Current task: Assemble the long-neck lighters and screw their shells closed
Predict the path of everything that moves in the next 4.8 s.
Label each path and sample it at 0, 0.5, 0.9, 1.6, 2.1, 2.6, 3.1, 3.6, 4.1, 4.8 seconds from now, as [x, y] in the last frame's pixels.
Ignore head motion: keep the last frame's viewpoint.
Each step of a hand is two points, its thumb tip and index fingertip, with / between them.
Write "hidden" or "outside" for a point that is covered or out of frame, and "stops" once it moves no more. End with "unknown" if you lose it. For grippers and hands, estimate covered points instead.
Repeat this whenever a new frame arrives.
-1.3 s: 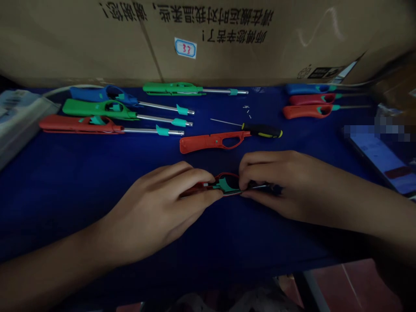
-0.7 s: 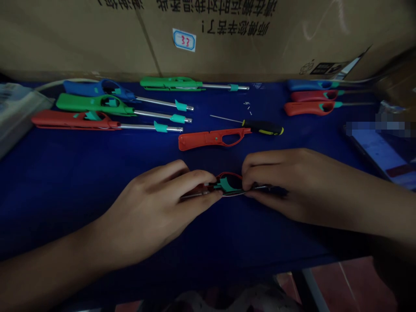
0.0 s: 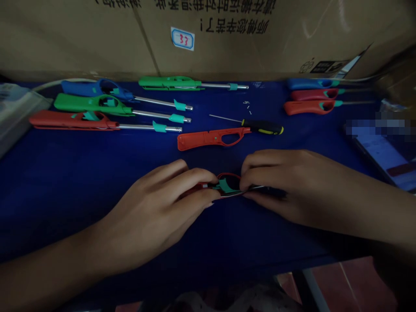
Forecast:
right hand: [251, 192]/[246, 197] [251, 194]/[243, 199] [249, 199]/[239, 207] unknown

